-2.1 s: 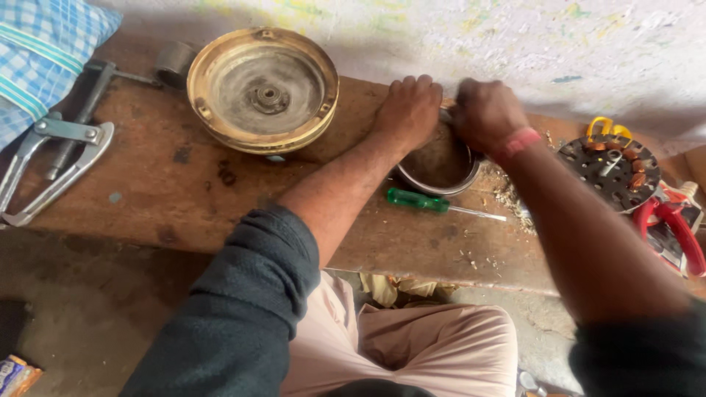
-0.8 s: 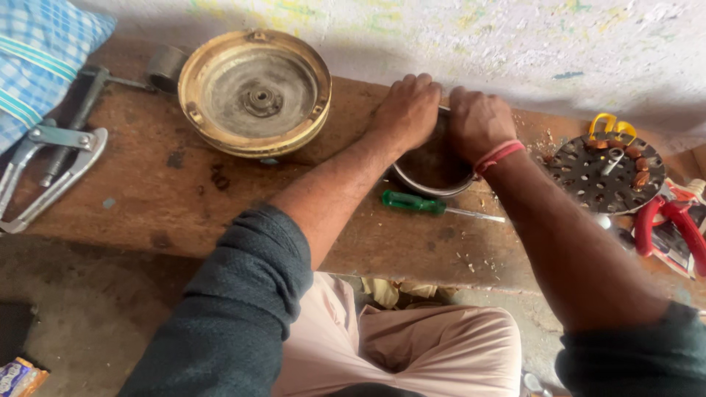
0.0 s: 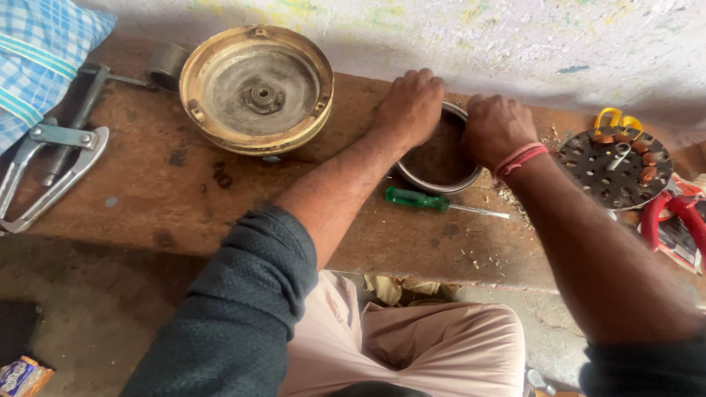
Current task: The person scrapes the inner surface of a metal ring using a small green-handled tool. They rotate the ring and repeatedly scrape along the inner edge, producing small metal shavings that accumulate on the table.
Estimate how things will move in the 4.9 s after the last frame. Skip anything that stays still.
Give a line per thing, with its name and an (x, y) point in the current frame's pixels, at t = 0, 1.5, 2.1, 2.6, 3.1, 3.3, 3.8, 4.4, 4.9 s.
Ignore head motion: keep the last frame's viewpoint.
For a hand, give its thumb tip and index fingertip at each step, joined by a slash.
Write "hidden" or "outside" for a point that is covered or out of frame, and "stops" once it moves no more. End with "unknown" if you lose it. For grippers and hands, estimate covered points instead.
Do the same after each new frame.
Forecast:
silver metal ring: (439, 148) (469, 117) (468, 108) (444, 98) stops
small dark piece of sandpaper: hidden (519, 110) (538, 98) (472, 123) (471, 124) (468, 125) (479, 121) hidden hidden
left hand: (425, 103)/(430, 102) (483, 90)/(461, 71) (479, 74)/(466, 77) (459, 49)/(447, 52) (463, 48)/(454, 51) (464, 51)/(456, 55) (467, 53)/(457, 60) stops
right hand: (467, 120)/(480, 125) (517, 121)/(507, 108) (532, 97)/(537, 91) (488, 128)/(473, 127) (484, 141)/(469, 126) (485, 146)/(470, 132) (489, 130)/(476, 126) (469, 153)/(461, 144) (484, 136)/(469, 134)

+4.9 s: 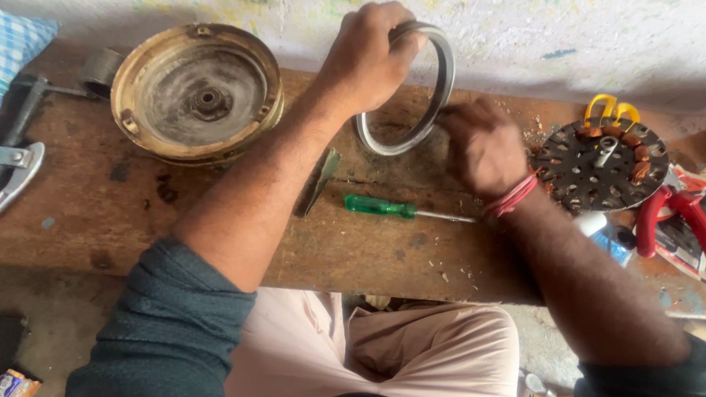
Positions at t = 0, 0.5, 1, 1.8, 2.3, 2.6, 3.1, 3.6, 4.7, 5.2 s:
silver metal ring: (405, 88) (406, 88) (411, 85) (412, 89) (415, 87) (417, 85) (420, 89) stops
left hand: (419, 35)/(410, 41) (422, 33)/(414, 36) (430, 33)/(420, 36) (430, 42)/(422, 46) (431, 36)/(425, 41) (434, 38)/(432, 32) (434, 44)/(430, 33) (437, 46)/(430, 33) (448, 30)/(449, 33) (456, 35)/(447, 43)
right hand: (446, 130)/(433, 127) (440, 144)/(428, 131) (433, 149)/(432, 135) (453, 146)/(452, 136) (421, 156)/(416, 144) (426, 145)/(421, 138) (414, 152)/(394, 147) (410, 156)/(406, 143) (410, 154)/(396, 141) (399, 156)/(386, 142)

